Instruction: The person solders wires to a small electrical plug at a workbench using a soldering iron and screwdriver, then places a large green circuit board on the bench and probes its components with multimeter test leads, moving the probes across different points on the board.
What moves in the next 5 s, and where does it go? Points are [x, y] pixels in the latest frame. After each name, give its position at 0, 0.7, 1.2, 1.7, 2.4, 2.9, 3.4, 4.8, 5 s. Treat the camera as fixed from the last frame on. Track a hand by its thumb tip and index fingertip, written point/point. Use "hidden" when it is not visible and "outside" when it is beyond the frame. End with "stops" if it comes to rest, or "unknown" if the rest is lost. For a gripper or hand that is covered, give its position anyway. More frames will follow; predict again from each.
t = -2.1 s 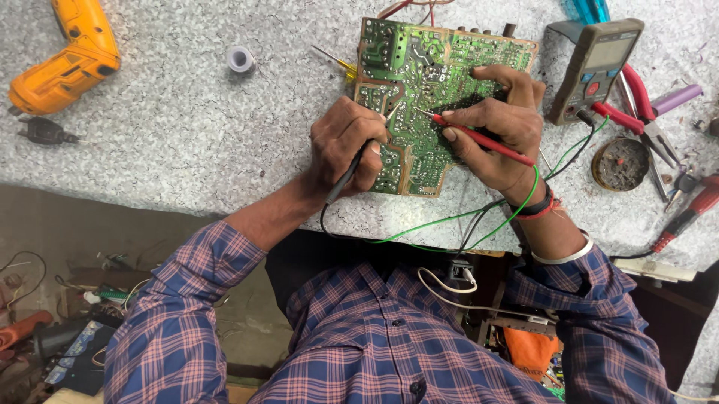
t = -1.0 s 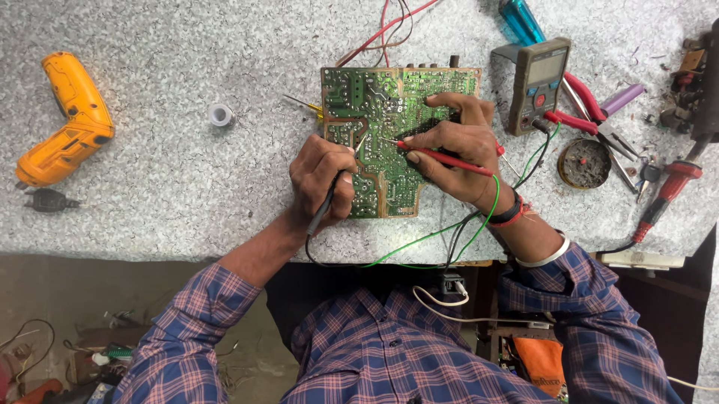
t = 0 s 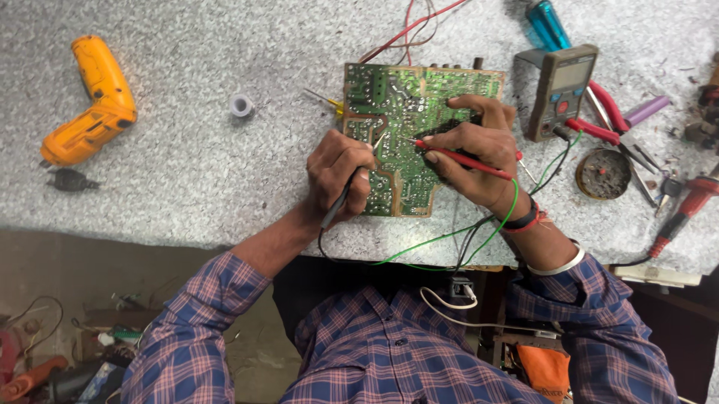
large green circuit board: [413, 135] [413, 135] [413, 135] [415, 145] [412, 145] [385, 147] [373, 149] stops
red multimeter probe: [463, 159] [465, 151] [540, 116] [523, 114] [525, 118] [497, 125] [456, 145] [447, 152] [447, 153]
black multimeter probe: [346, 191] [347, 190] [345, 187] [348, 160] [325, 84] [304, 60] [311, 66] [292, 72] [293, 75]
grey digital multimeter: [559, 92] [559, 92] [569, 83] [548, 90] [537, 100] [529, 106] stops
left hand: [365, 168]/[367, 164] [365, 167]/[368, 164] [361, 162]/[364, 158] [372, 124]/[369, 125] [351, 64]/[363, 28] [329, 54]/[354, 46] [328, 59]/[354, 55] [315, 65]/[338, 62] [314, 65]/[337, 63]
right hand: [426, 158]/[428, 143] [438, 144]/[439, 129] [530, 87]/[539, 52] [512, 89]/[514, 55] [512, 92]/[511, 65] [477, 101]/[475, 74] [421, 120]/[411, 98] [408, 135]/[406, 121] [407, 138]/[405, 124]

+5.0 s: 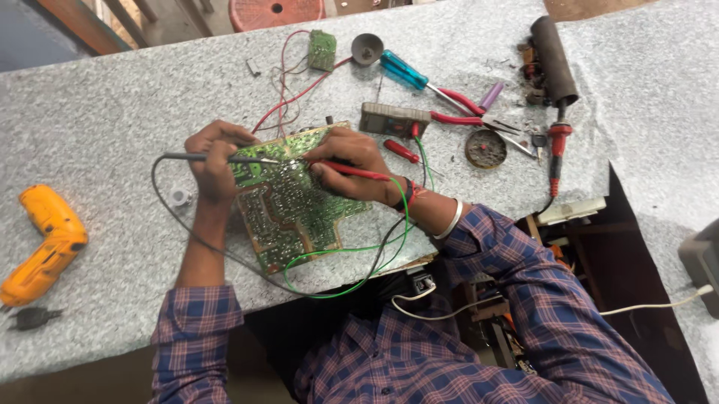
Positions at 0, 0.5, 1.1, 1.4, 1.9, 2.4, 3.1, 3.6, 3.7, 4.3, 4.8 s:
red multimeter probe: [352, 171] [374, 151] [359, 153] [360, 152] [396, 134] [379, 137] [370, 139] [379, 133] stops
black multimeter probe: [216, 158] [230, 155] [233, 156] [233, 157] [227, 159] [230, 168] [212, 168] [224, 162] stops
left hand: [230, 145]/[249, 138] [237, 140]/[258, 139] [241, 142]/[259, 140] [242, 142]/[261, 140] [238, 146]/[257, 143] [231, 157]/[247, 147] [226, 159]/[242, 146] [234, 151]/[252, 142] stops
right hand: [316, 170]/[311, 160] [337, 147]/[331, 140] [324, 157]/[316, 146] [323, 151]/[318, 143] [361, 127]/[351, 128] [346, 131]/[340, 129] [338, 134]/[332, 131] [342, 127]/[336, 125] stops

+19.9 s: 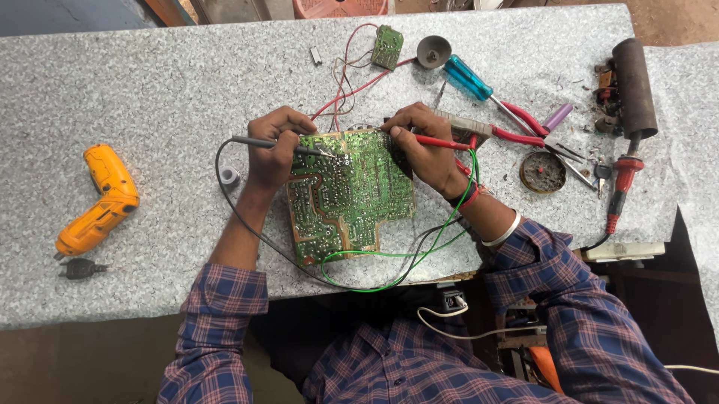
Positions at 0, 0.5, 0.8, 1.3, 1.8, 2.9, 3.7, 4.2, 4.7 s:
red multimeter probe: [433, 141] [431, 141] [432, 140] [431, 139] [429, 140] [431, 141] [430, 144] [424, 150] [412, 149]
right hand: [395, 132]/[388, 129] [393, 132]/[386, 129] [394, 132]/[387, 128] [394, 130]/[388, 127] [394, 133]/[386, 128] [394, 133]/[386, 128] [397, 147]/[386, 143] [387, 153]/[388, 146] [379, 154]/[378, 143]

